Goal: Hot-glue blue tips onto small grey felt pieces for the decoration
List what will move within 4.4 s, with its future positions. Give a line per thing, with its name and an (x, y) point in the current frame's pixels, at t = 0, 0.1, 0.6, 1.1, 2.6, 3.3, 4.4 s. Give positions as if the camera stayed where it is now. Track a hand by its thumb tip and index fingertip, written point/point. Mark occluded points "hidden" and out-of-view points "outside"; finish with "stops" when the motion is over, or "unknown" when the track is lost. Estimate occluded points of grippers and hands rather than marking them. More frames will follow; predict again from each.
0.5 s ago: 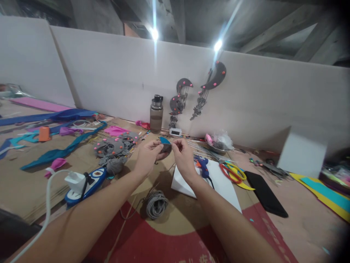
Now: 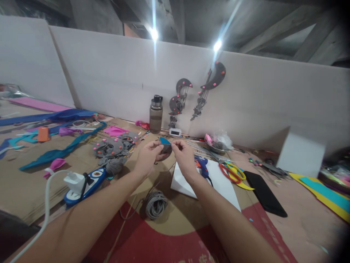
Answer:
left hand: (165, 145)/(162, 146) (165, 146)/(163, 145) (166, 146)/(165, 146) (164, 147)/(163, 148) (168, 152)/(166, 149) (171, 154)/(167, 148) (167, 150)/(168, 146)

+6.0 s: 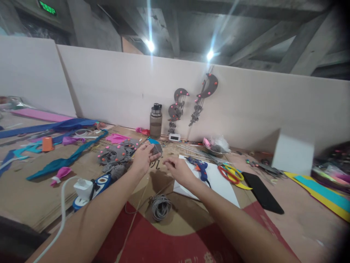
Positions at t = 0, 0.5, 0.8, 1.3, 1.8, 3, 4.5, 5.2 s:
grey crescent piece with blue tip: (156, 148) (159, 149) (160, 152) (159, 151) (155, 150) (153, 146) (162, 150) (166, 152)
blue hot glue gun: (202, 169) (202, 167) (198, 159) (191, 142) (189, 136) (172, 153) (194, 159) (201, 167)
left hand: (155, 144)/(152, 146) (160, 146)/(157, 147) (158, 146)/(155, 148) (159, 148)/(157, 149) (156, 147)/(153, 149) (155, 145)/(154, 147) (162, 147)/(159, 148) (167, 149)/(163, 150)
right hand: (167, 164)/(163, 168) (198, 164)/(205, 168) unknown

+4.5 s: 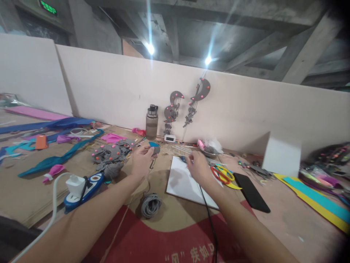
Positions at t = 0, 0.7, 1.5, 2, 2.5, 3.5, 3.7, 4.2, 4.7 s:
grey crescent piece with blue tip: (155, 150) (158, 152) (161, 154) (160, 159) (162, 161) stops
blue hot glue gun: (186, 159) (193, 167) stops
left hand: (155, 147)/(153, 148) (159, 149)/(156, 150) (162, 151)/(159, 153) (161, 154)/(161, 156) (162, 160)/(161, 157) (162, 163)/(162, 160) (161, 163)/(162, 164) stops
right hand: (187, 158)/(188, 160) (166, 151)/(164, 152) (167, 151)/(165, 152) (165, 154)/(167, 158) (165, 158)/(170, 162) stops

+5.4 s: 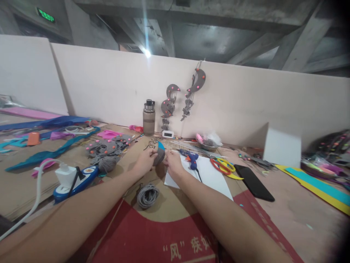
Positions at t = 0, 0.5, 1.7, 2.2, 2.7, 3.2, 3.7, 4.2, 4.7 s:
left hand: (159, 155)/(159, 156) (152, 142)/(154, 149) (159, 154)/(155, 150) (159, 153)/(156, 150) (158, 146)/(156, 142) (159, 149)/(160, 151) (159, 148)/(156, 148) (162, 152)/(158, 147) (163, 150)/(161, 150)
right hand: (164, 149)/(167, 154) (170, 146)/(173, 154) stops

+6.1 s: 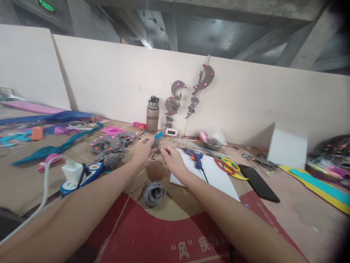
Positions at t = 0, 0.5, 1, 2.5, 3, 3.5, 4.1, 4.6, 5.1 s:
blue hot glue gun: (197, 159) (197, 159) hidden (176, 149) (175, 150) (176, 150) (177, 149) stops
right hand: (161, 150)/(160, 154) (195, 148)/(196, 151) unknown

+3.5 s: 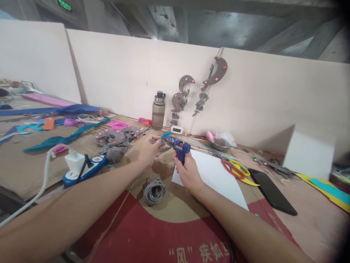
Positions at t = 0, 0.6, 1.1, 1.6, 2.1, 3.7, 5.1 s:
blue hot glue gun: (180, 148) (182, 147) (184, 146) (183, 147) (184, 146) (182, 147) (199, 146)
right hand: (175, 157)/(175, 154) (177, 156)/(177, 153) (178, 155)/(179, 152) (177, 157)/(178, 153) (178, 155)/(179, 153) (176, 157)/(177, 154) (193, 153)/(195, 150)

